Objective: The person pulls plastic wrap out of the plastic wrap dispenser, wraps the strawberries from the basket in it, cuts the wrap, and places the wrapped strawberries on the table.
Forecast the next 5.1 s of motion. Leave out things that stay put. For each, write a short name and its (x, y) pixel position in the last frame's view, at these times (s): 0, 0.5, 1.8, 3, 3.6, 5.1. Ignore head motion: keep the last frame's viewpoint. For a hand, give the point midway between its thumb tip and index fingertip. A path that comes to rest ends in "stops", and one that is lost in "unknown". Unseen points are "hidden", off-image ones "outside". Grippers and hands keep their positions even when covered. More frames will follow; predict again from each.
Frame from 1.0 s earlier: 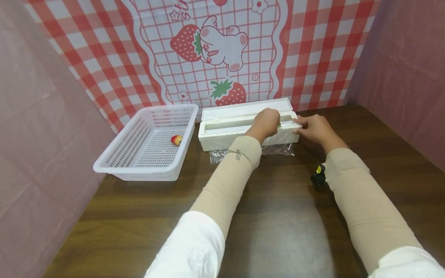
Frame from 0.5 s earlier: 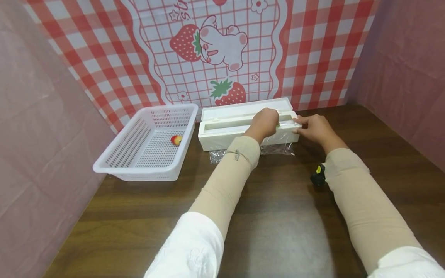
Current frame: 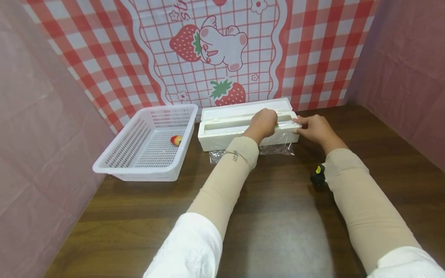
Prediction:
green slide cutter: (276, 125) (269, 127) (262, 128) (261, 127) (258, 127) (243, 129)
left hand: (275, 127) (269, 127) (264, 129) (263, 129) (260, 129) (245, 131)
right hand: (297, 124) (297, 124) (286, 131) (295, 124) stops

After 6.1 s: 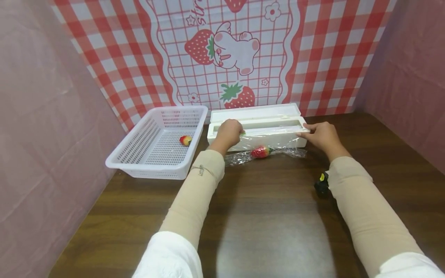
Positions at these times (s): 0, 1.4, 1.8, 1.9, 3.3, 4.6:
green slide cutter: (243, 133) (234, 133) (232, 133) (231, 133) (211, 134) (212, 134)
left hand: (245, 135) (234, 136) (232, 136) (231, 137) (212, 137) (266, 151)

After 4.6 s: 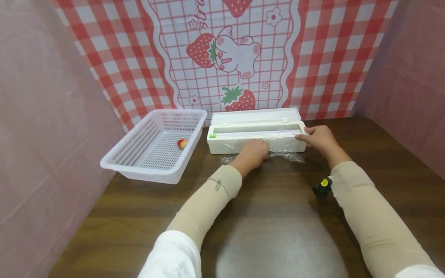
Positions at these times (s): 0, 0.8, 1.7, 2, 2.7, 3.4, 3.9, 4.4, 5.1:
red and yellow strawberry: hidden (264, 176) (259, 176) (261, 172) (261, 168) (264, 168) (257, 168) (260, 164) (263, 151)
clear plastic wrap sheet: (272, 154) (275, 170) (261, 172) (263, 169) (262, 168) (270, 168) (252, 167) (251, 162) (260, 150)
left hand: (266, 154) (267, 178) (260, 175) (260, 170) (261, 161) (270, 167) (256, 163) (248, 156) (254, 144)

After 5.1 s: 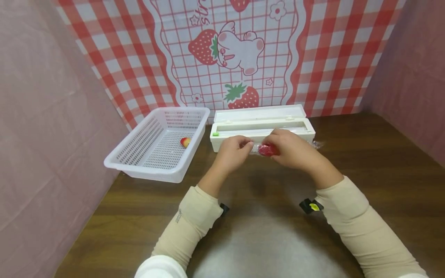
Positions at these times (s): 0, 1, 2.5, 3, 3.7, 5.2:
red and yellow strawberry: (267, 150) (264, 145) (259, 137) (264, 140) (268, 142) (279, 141)
clear plastic wrap sheet: (264, 149) (265, 146) (264, 134) (269, 140) (272, 142) (281, 142)
left hand: (257, 143) (270, 135) (267, 134) (270, 137) (268, 135) (264, 150)
right hand: (270, 152) (264, 144) (275, 133) (275, 140) (278, 139) (292, 136)

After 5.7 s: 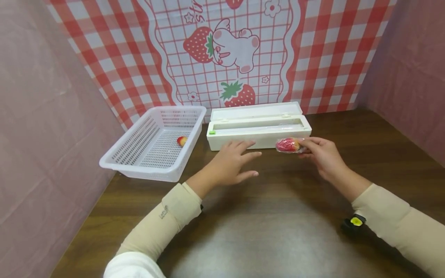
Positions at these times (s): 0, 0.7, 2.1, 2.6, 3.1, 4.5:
red and yellow strawberry: (288, 145) (316, 148) hidden (338, 146) hidden hidden
clear plastic wrap sheet: (289, 145) (318, 148) hidden (347, 146) (347, 146) hidden
left hand: (263, 163) (260, 167) (255, 166) (242, 134) (231, 130) (229, 126)
right hand: (302, 140) (327, 142) unknown

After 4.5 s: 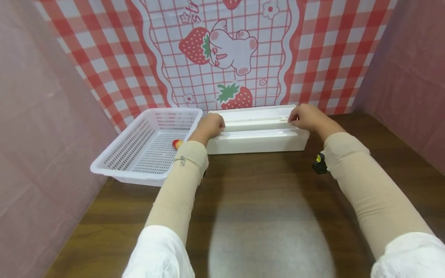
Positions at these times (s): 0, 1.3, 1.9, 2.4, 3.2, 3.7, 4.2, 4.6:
clear plastic wrap sheet: (257, 129) (254, 127) (255, 126) (254, 122) (253, 118) (254, 116) (255, 113) (255, 112)
left hand: (226, 128) (218, 126) (218, 125) (215, 120) (213, 112) (213, 107) (212, 101) (211, 97)
right hand: (293, 124) (295, 122) (297, 116) (296, 107) (297, 100) (299, 97) (302, 92) (303, 88)

